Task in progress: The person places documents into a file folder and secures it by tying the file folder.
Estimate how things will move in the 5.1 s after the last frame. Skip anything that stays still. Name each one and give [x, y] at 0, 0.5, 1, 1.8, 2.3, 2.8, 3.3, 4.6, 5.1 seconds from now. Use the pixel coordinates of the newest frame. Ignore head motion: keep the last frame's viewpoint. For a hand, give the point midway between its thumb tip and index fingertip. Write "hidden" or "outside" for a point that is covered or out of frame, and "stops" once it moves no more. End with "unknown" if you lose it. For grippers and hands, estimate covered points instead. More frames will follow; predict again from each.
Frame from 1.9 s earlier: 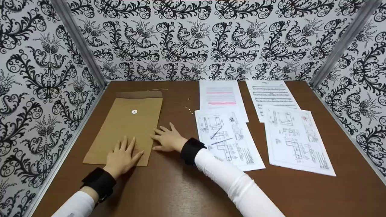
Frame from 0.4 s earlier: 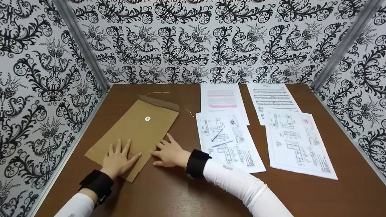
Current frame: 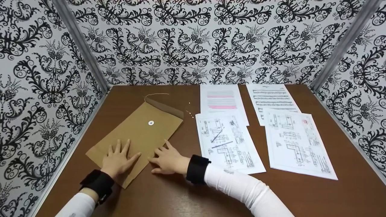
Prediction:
left hand: [136, 149] [135, 148] [135, 149] [136, 149] [135, 148] [135, 144] [137, 139] [146, 130] [156, 134]
right hand: [150, 167] [149, 173] [154, 159] [163, 140] [162, 142] [163, 145] [162, 154] [160, 164] [160, 164]

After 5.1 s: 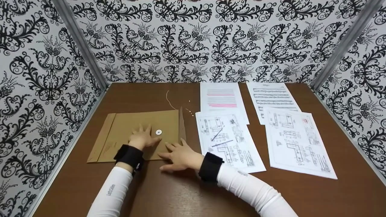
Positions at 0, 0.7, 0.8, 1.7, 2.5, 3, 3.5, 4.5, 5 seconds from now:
left hand: [156, 133] [157, 133] [157, 133] [157, 133] [157, 132] [163, 126] [170, 122] [170, 124] [165, 124]
right hand: [160, 163] [175, 149] [176, 147] unknown

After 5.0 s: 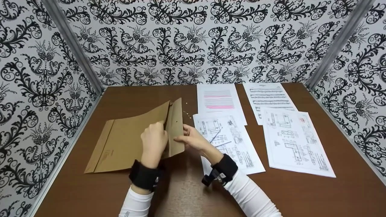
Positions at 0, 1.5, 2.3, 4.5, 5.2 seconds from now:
left hand: [163, 128] [163, 129] [157, 122] [169, 139] [172, 139]
right hand: [175, 134] [173, 132] [176, 136] [172, 134] [182, 128]

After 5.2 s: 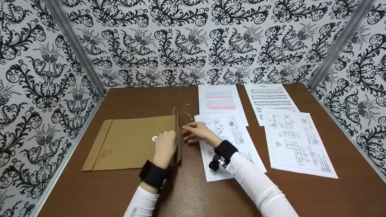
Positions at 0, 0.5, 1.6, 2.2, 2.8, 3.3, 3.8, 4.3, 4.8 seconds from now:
technical drawing sheets with blue lines: [227, 143] [227, 143] [227, 143] [228, 143] [228, 143] [228, 142] [227, 141] [227, 139] [227, 133]
left hand: [174, 140] [188, 137] [213, 163] [210, 166] [210, 167] [210, 167] [210, 167] [209, 166] [207, 159]
right hand: [184, 129] [200, 125] [243, 129] [247, 130] [249, 130] [248, 132] [246, 136] [247, 133] [248, 128]

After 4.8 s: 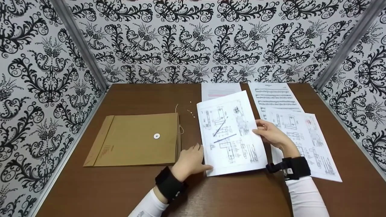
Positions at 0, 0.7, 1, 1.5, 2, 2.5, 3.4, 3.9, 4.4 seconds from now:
technical drawing sheets with blue lines: [230, 133] [233, 127] [231, 124] [227, 122] [225, 121] [225, 122] [223, 129] [221, 132] [220, 136]
left hand: [208, 158] [210, 149] [209, 138] [203, 130] [202, 129] [201, 128] [195, 129] [191, 130] [188, 134]
right hand: [252, 128] [254, 126] [254, 123] [252, 122] [251, 121] [252, 120] [254, 117] [256, 117] [257, 117]

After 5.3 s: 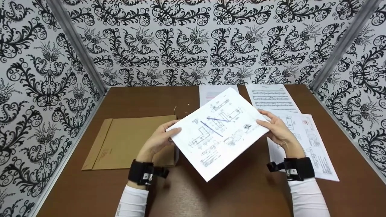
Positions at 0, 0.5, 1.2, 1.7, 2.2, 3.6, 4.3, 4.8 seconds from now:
technical drawing sheets with blue lines: [219, 131] [220, 122] [218, 120] [216, 121] [216, 128] [216, 129] [216, 132] [217, 134]
left hand: [184, 127] [190, 127] [191, 127] [186, 126] [186, 128] [181, 130] [173, 137] [175, 137]
right hand: [257, 118] [261, 114] [257, 116] [254, 121] [254, 123] [244, 129] [241, 131] [242, 132]

